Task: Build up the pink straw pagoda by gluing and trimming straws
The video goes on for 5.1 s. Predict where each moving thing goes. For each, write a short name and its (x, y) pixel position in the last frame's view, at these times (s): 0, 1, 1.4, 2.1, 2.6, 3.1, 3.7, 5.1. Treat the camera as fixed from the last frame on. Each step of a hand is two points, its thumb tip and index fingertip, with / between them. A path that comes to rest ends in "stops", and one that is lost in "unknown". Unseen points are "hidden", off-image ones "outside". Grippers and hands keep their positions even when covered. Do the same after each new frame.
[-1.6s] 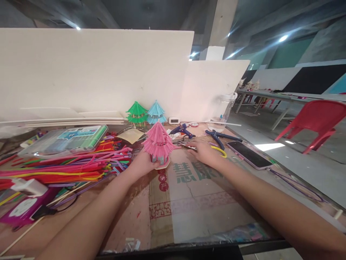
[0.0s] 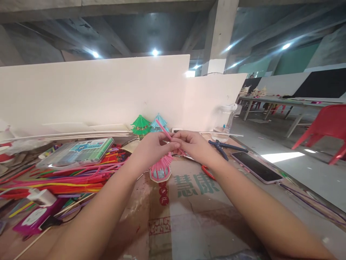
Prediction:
pink straw: (165, 132) (196, 118) (160, 154) (199, 120) (168, 138) (172, 153) (176, 156) (179, 146)
left hand: (178, 143)/(176, 141) (151, 167)/(146, 171) (148, 149)/(148, 157) (153, 159)/(150, 164) (163, 134)/(163, 136) (154, 136)/(155, 134) (152, 143)/(152, 142) (153, 147)/(157, 150)
right hand: (171, 140)/(172, 146) (192, 122)/(197, 127) (159, 153)/(161, 162) (201, 121)/(202, 126) (172, 143)/(174, 148) (168, 152)/(174, 159) (170, 149)/(174, 155) (173, 139)/(174, 145)

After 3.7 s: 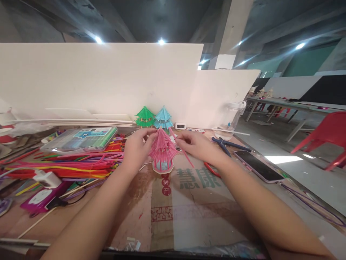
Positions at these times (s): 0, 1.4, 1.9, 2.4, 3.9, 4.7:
pink straw: (182, 148) (186, 138) (187, 136) (188, 137) (172, 150) (171, 152)
left hand: (158, 133)/(158, 132) (160, 136)/(164, 140) (153, 132)/(152, 142) (143, 128)/(146, 127) (157, 135)/(161, 133) (157, 135)/(161, 134)
right hand: (176, 141)/(179, 147) (180, 131)/(180, 137) (181, 129)/(182, 136) (183, 130)/(183, 136) (169, 148)/(172, 153) (168, 150)/(172, 155)

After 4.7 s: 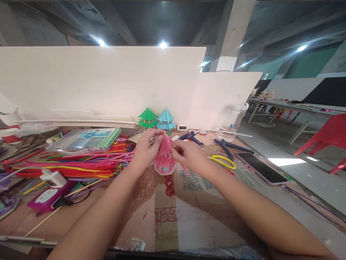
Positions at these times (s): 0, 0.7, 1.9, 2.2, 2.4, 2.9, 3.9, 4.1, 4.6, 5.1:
pink straw: (175, 153) (168, 149) (171, 147) (170, 147) (169, 146) (172, 152) (169, 144) (169, 144) (161, 124) (159, 115)
left hand: (161, 136)/(164, 134) (162, 136)/(162, 136) (159, 134)/(161, 132) (162, 136)/(162, 135) (164, 138)/(163, 136) (162, 135)/(162, 133) (164, 137)/(163, 134) (165, 136)/(164, 140) (164, 126)/(161, 130) (157, 115)/(161, 117)
right hand: (171, 151)/(176, 156) (166, 152)/(169, 155) (171, 152)/(174, 157) (171, 153)/(173, 158) (170, 154)/(172, 159) (169, 152)/(172, 157) (169, 150)/(170, 154) (167, 150)/(169, 152) (195, 140)/(198, 134) (190, 137)/(191, 136)

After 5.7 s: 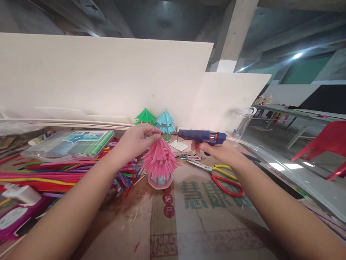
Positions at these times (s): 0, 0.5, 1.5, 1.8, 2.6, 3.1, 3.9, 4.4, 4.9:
blue hot glue gun: (202, 137) (196, 143) (195, 144) (195, 143) (196, 143) (194, 143) (194, 145) (193, 148) (192, 150)
right hand: (195, 144)/(194, 148) (190, 152)/(191, 153) (189, 152)/(186, 143) (190, 152)/(187, 142) (190, 151)/(187, 145) (189, 151)/(192, 148) (188, 153)/(191, 146) (188, 154)/(188, 146) (187, 158)/(187, 149)

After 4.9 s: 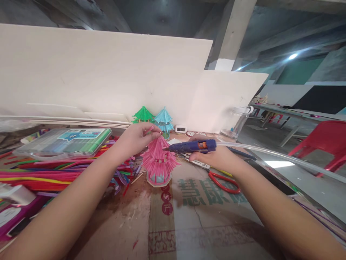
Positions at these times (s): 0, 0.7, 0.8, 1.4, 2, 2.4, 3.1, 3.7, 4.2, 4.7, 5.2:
blue hot glue gun: (193, 147) (192, 150) (193, 150) (192, 150) (194, 147) (194, 148) (193, 148) (192, 148) (193, 152) hidden (180, 132)
left hand: (162, 134)/(160, 137) (161, 134)/(158, 137) (160, 134)/(158, 137) (161, 134)/(158, 137) (161, 133)/(160, 137) (161, 133)/(159, 137) (161, 133)/(159, 137) (162, 133)/(159, 137) (161, 134)/(159, 136) (161, 134)/(159, 136) (136, 104)/(139, 110)
right hand: (186, 156)/(185, 147) (185, 161)/(189, 153) (186, 161)/(190, 155) (186, 161)/(190, 155) (188, 155)/(185, 146) (188, 158)/(187, 149) (187, 156)/(185, 145) (187, 156)/(185, 146) (186, 162)/(188, 150) (195, 147)/(194, 146) (186, 137)/(187, 136)

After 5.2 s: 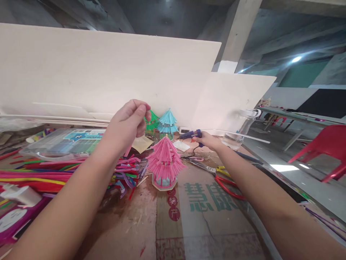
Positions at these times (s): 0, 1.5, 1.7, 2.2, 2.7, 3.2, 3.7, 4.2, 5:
pink straw: (135, 137) (169, 139) (170, 140) (172, 147) (186, 163) (188, 162) (183, 161) (183, 163) (181, 163)
left hand: (146, 106)/(149, 112) (168, 122)/(164, 129) (170, 122)/(164, 129) (172, 124)/(167, 129) (179, 134)/(175, 138) (167, 127)/(165, 127) (168, 135)/(168, 137) stops
right hand: (192, 139)/(192, 138) (192, 145)/(192, 143) (192, 145)/(193, 142) (201, 148)/(202, 147) (181, 150)/(184, 162) (184, 156)/(189, 163) (178, 155)/(183, 161) (179, 159)/(184, 165) (176, 157)/(180, 163)

